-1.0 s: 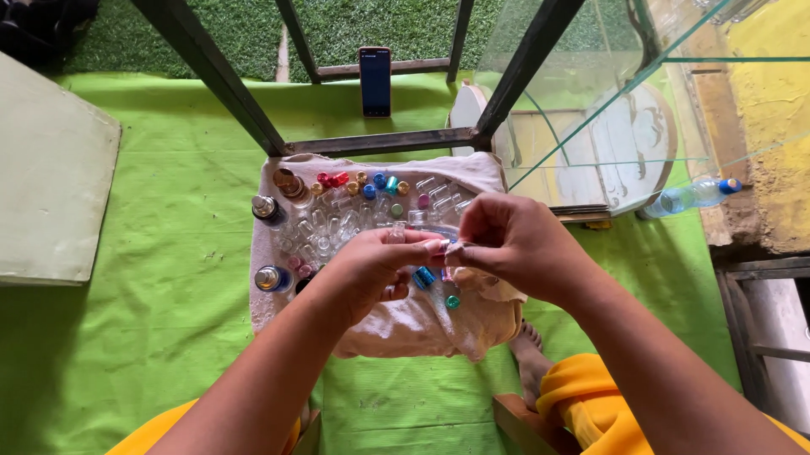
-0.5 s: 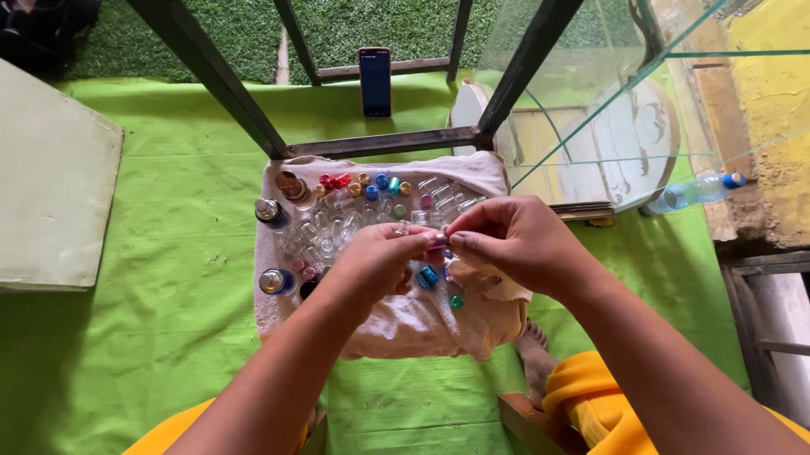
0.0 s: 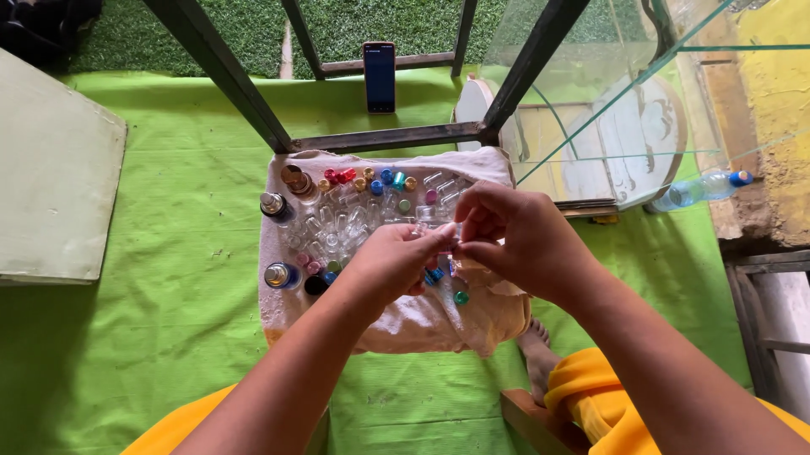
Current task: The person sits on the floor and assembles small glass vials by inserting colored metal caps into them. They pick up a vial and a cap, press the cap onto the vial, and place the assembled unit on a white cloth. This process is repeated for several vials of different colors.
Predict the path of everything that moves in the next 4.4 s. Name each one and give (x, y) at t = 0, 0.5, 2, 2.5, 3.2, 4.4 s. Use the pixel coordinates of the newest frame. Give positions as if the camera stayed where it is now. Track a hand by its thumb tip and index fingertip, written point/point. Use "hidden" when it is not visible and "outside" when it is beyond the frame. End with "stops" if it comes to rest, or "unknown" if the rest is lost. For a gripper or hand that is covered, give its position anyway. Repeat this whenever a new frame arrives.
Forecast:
small clear glass vial: (466, 234) (467, 217) (472, 215) (476, 225) (482, 209) (482, 219)
purple metal cap: hidden hidden hidden (442, 234) (443, 209) (448, 225)
small clear glass vial: (416, 233) (411, 204) (423, 218) (421, 227) (419, 240) hidden
left hand: (454, 231)/(447, 250) (455, 214)/(455, 208) (458, 211)/(455, 222) (448, 196)/(450, 247) (438, 184)/(457, 198) (446, 192)/(453, 242)
right hand: (458, 253)/(456, 223) (455, 228)/(446, 235) (458, 223)/(459, 208) (457, 237)/(453, 221) (455, 222)/(457, 208) (457, 237)/(462, 221)

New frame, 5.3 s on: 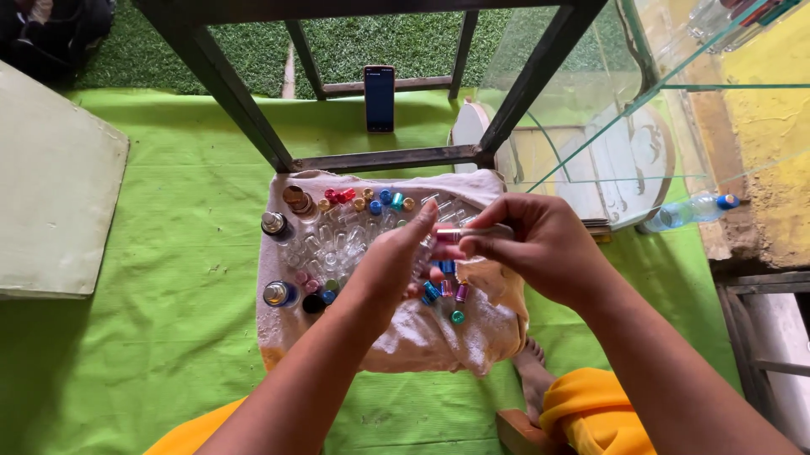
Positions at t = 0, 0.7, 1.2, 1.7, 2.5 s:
left hand: (440, 205)/(452, 240) (436, 213)/(441, 257) (449, 218)/(451, 241) (455, 229)/(445, 223) (438, 212)/(447, 235)
right hand: (463, 249)/(465, 236) (464, 252)/(458, 240) (470, 240)/(462, 226) (469, 232)/(465, 221) (463, 244)/(460, 230)

